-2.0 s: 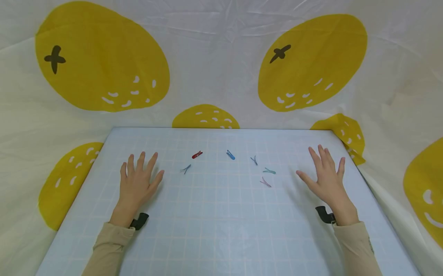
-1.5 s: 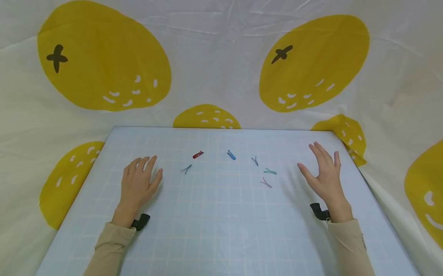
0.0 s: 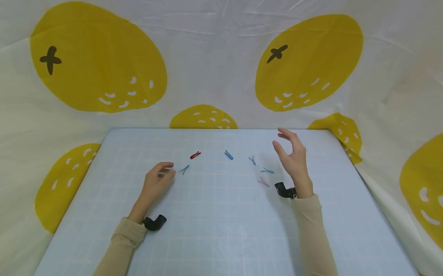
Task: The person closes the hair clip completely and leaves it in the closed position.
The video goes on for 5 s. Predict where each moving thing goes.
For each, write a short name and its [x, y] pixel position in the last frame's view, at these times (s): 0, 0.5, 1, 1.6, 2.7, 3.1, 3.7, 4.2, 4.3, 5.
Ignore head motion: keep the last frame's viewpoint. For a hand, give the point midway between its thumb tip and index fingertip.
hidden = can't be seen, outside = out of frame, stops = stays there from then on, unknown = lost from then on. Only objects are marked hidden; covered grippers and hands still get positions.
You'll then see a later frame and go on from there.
blue snap hair clip: [184, 169] [184, 169] [184, 169] [184, 169] [184, 169] [185, 169] [186, 170] [186, 169] [188, 169] [197, 168]
left hand: [171, 169] [176, 167] [179, 169] [181, 172] [181, 174] [181, 174] [182, 174] [183, 173] [183, 172] [192, 170]
right hand: [277, 136] [261, 131] [240, 132] [211, 144] [187, 166] [188, 168] [188, 170] [189, 171] [189, 170] [198, 167]

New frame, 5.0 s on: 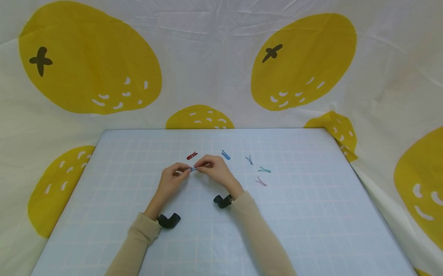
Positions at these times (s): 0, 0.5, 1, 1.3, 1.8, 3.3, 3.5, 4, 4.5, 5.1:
blue snap hair clip: [193, 169] [202, 171] [209, 174] [209, 176] [210, 178] [212, 180] stops
left hand: [188, 170] [199, 173] [206, 177] [206, 178] [207, 180] [207, 182] stops
right hand: [194, 168] [204, 170] [211, 176] [211, 177] [212, 179] [213, 182] stops

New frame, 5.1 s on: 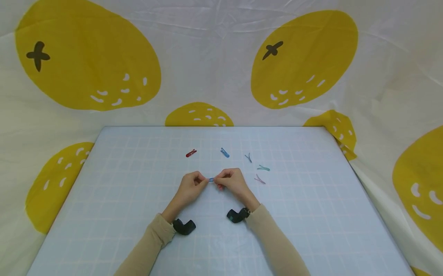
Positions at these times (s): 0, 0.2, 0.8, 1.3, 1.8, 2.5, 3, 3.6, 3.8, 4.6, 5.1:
blue snap hair clip: [211, 180] [211, 179] [210, 177] [209, 176] [208, 173] [205, 162] stops
left hand: [205, 184] [206, 182] [205, 178] [204, 177] [203, 174] [199, 163] [198, 161] [196, 162] [196, 162] [192, 157] [184, 153]
right hand: [213, 182] [213, 181] [212, 178] [213, 175] [211, 172] [208, 162] [206, 162] [206, 162] [206, 162] [207, 159] [203, 150]

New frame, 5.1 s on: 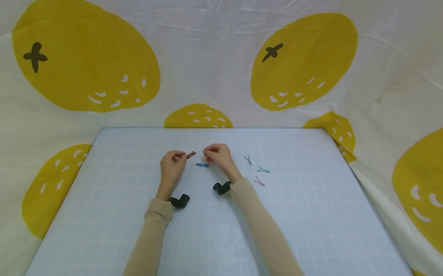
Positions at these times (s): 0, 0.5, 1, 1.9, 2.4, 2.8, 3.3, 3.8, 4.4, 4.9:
red snap hair clip: [190, 155] [190, 155] [191, 156] [190, 156] [190, 155] [193, 154] [202, 155] [206, 162] [211, 178] [213, 182]
left hand: [183, 155] [183, 156] [186, 159] [186, 160] [185, 158] [189, 157] [198, 157] [202, 165] [207, 181] [209, 184]
right hand: [202, 152] [193, 148] [192, 153] [191, 156] [189, 153] [194, 152] [205, 153] [209, 160] [213, 176] [215, 180]

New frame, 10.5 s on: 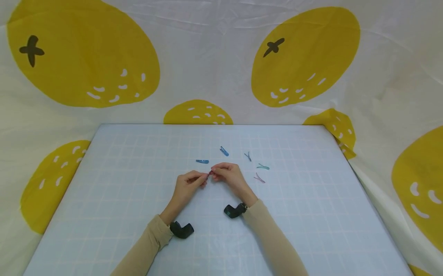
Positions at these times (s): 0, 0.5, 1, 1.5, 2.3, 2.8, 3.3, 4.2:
red snap hair clip: [210, 173] [207, 176] [203, 172] [202, 168] stops
left hand: [205, 178] [206, 178] [202, 175] [198, 170] [194, 166] [195, 167] [194, 164] [212, 148]
right hand: [211, 170] [207, 175] [204, 177] [206, 169] [205, 166] [206, 167] [206, 166] [226, 152]

